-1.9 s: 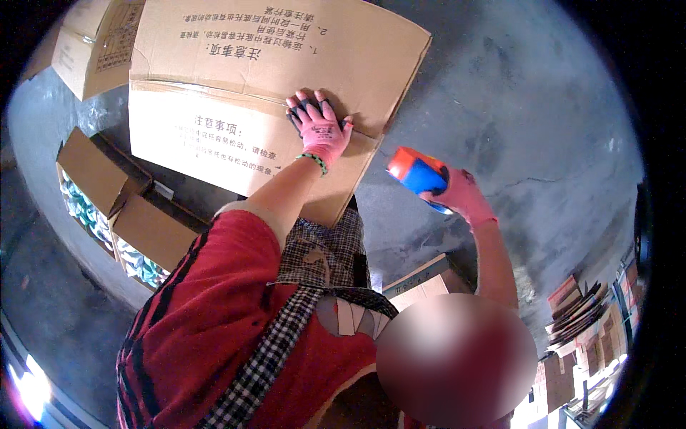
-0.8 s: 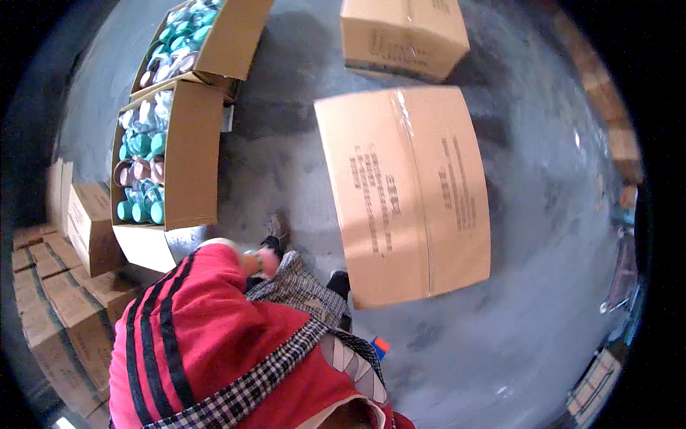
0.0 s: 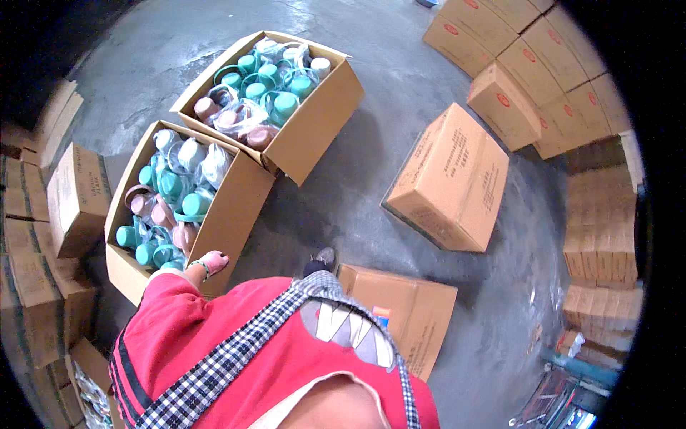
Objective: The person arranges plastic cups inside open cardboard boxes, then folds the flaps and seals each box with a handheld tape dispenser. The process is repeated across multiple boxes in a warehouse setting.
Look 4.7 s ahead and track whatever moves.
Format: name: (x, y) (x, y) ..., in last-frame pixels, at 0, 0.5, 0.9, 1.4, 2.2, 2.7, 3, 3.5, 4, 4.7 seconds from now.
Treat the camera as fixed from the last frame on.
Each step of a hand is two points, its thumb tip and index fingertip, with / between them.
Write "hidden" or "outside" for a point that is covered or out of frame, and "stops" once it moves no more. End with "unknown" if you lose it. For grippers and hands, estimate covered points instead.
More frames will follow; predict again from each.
blue and orange tape dispenser: (382, 319) (431, 154) (460, 129) (428, 34) (396, 26) (394, 27) (384, 24) (393, 26) (373, 19) (315, 21)
cardboard box of flasks: (270, 102) (270, 102) (270, 102) (269, 91) (282, 93) (313, 52) (313, 50) (316, 55) (319, 56) (319, 50)
left hand: (229, 258)/(225, 262) (289, 188)/(282, 200) (329, 78)/(326, 88) (332, 60)/(331, 68) (318, 71)/(316, 78) (339, 37)/(331, 41) (327, 44)/(318, 43) (362, 41)/(365, 48) (360, 44)/(362, 42) (324, 49)/(318, 51)
right hand: (373, 329)/(374, 336) (431, 155)/(432, 164) (456, 135)/(458, 147) (430, 34)/(433, 40) (399, 24)/(402, 27) (396, 25)/(399, 28) (385, 21)/(388, 25) (391, 23)/(396, 27) (371, 21)/(370, 29) (317, 17)/(315, 23)

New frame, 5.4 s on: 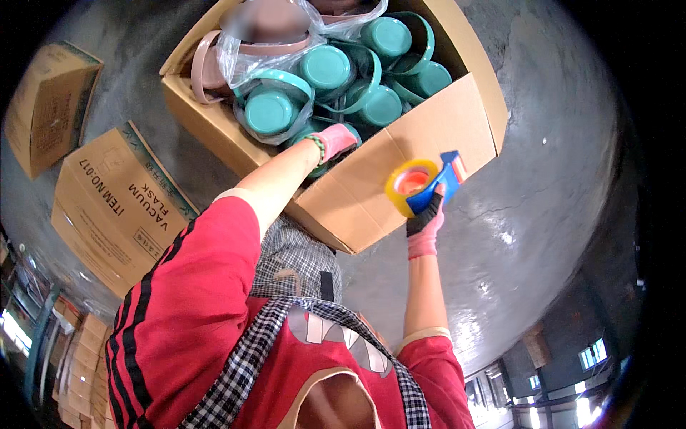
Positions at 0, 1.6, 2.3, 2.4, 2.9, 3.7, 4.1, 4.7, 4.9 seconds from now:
blue and orange tape dispenser: (428, 182) (416, 168) stops
cardboard box of flasks: (332, 107) (348, 76) (357, 83) (362, 82) (362, 89) (341, 87) (337, 84) stops
left hand: (347, 153)/(345, 150) (392, 37)/(370, 1) (373, 39)/(367, 26) (360, 29)/(355, 25) (332, 41)/(340, 11) (359, 119)/(360, 86) (257, 124)/(269, 84) (263, 88)/(237, 41) (289, 85)/(283, 45)
right hand: (441, 186)/(431, 182) (427, 172)/(415, 177) (424, 171)/(414, 174) (425, 168)/(414, 172) (420, 165)/(408, 172) (428, 168)/(416, 173) stops

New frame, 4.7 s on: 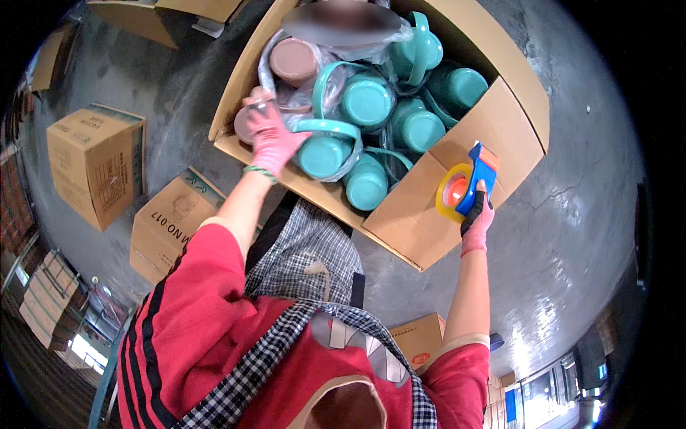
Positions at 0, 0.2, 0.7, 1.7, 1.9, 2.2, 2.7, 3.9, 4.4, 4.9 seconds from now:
blue and orange tape dispenser: (469, 181) (469, 179) (468, 181) (472, 180) (477, 176) (468, 170) (475, 168) (547, 126) (451, 124) (451, 135)
cardboard box of flasks: (377, 116) (376, 114) (379, 112) (377, 119) (381, 119) (369, 151) (399, 114) (402, 121) (388, 119) (378, 106)
left hand: (309, 132)/(269, 94) (333, 124)/(315, 86) (372, 83)/(379, 56) (266, 185)/(275, 156) (230, 137)/(226, 129) (225, 137)/(228, 144) (365, 199)/(335, 147) (383, 157)/(358, 118) unknown
right hand: (482, 182)/(474, 182) (482, 180)/(473, 184) (481, 184)/(472, 185) (487, 180)/(478, 185) (490, 173)/(482, 176) (478, 173)/(471, 173) (485, 161)/(476, 165) (561, 129)/(545, 112) (452, 128)/(452, 132) (453, 143)/(454, 142)

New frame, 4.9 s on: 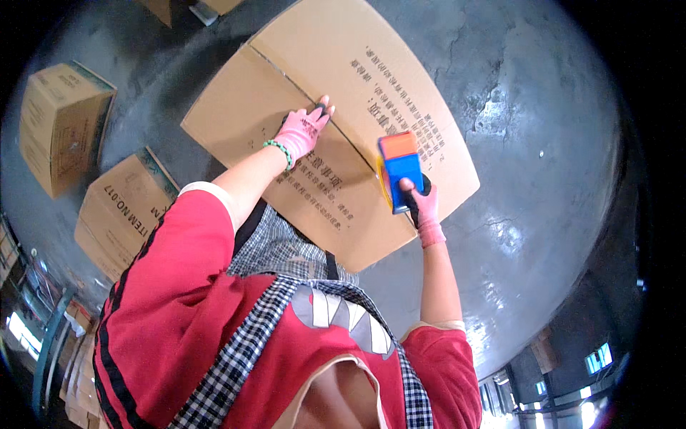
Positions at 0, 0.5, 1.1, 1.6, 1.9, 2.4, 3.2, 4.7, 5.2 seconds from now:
blue and orange tape dispenser: (400, 172) (374, 186) (326, 129) (321, 122) (421, 236) (406, 229) (390, 234) (193, 121) (181, 80)
cardboard box of flasks: (334, 129) (330, 129) (329, 119) (345, 130) (340, 145) (333, 135) (311, 109) (309, 84) (309, 84)
left hand: (311, 130)/(328, 108) (353, 152)/(359, 153) (250, 41)/(240, 47) (263, 32)/(250, 44) (256, 37)/(236, 42) (380, 178)/(355, 154) (379, 223)/(384, 213) (76, 163)/(83, 162) (131, 26)/(126, 42)
right hand: (400, 180)/(402, 178) (373, 198)/(389, 193) (326, 138)/(351, 141) (319, 127)/(342, 133) (421, 248)/(435, 241) (408, 239)/(418, 232) (370, 218)/(377, 217) (175, 130)/(210, 128) (168, 83)/(177, 101)

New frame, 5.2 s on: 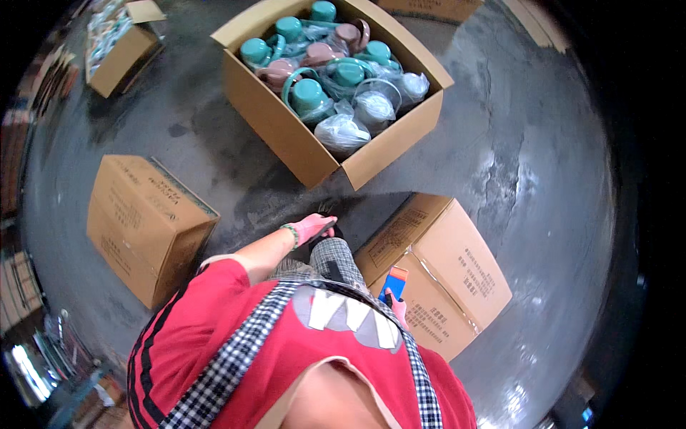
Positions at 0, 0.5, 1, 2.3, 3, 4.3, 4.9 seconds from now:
blue and orange tape dispenser: (393, 286) (385, 291) (399, 154) (366, 106) stops
cardboard box of flasks: (330, 88) (330, 107) (316, 64) (310, 71) (311, 83) (304, 66) (322, 62)
left hand: (335, 218)/(329, 233) (351, 182)/(353, 190) (335, 114)/(337, 112) (324, 91)/(330, 92) (213, 44)/(215, 51) (285, 91)/(304, 81) (309, 56)/(319, 38)
right hand: (389, 290)/(386, 298) (399, 285)/(387, 284) (403, 152)/(398, 154) (373, 100)/(372, 110) (373, 102)/(370, 112) (370, 101)/(367, 112) (366, 103)/(362, 113)

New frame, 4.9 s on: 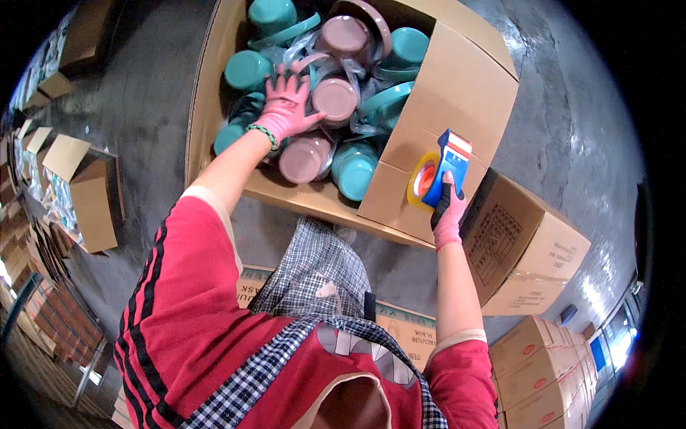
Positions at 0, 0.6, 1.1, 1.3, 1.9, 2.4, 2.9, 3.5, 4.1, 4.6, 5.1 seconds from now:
blue and orange tape dispenser: (442, 169) (440, 170) (438, 169) (439, 167) (447, 165) (452, 78) (444, 86) (527, 70) (463, 65) (461, 65) (432, 105)
cardboard box of flasks: (343, 107) (356, 107) (365, 112) (356, 115) (341, 155) (350, 103) (378, 93) (374, 106) (368, 108) (344, 99) (345, 103)
left hand: (322, 113)/(311, 72) (343, 95)/(324, 57) (262, 118)/(230, 95) (281, 137)/(260, 113) (182, 185)/(194, 187) (336, 210)/(288, 169) (381, 94)/(325, 116) unknown
right hand: (449, 172)/(443, 177) (447, 175)/(440, 177) (441, 172)/(435, 174) (446, 166)/(440, 168) (452, 160)/(447, 162) (459, 74)/(454, 84) (460, 93)/(453, 96) (537, 68)/(523, 63) (471, 66)/(465, 74) (467, 58)/(464, 70) (433, 110)/(440, 111)

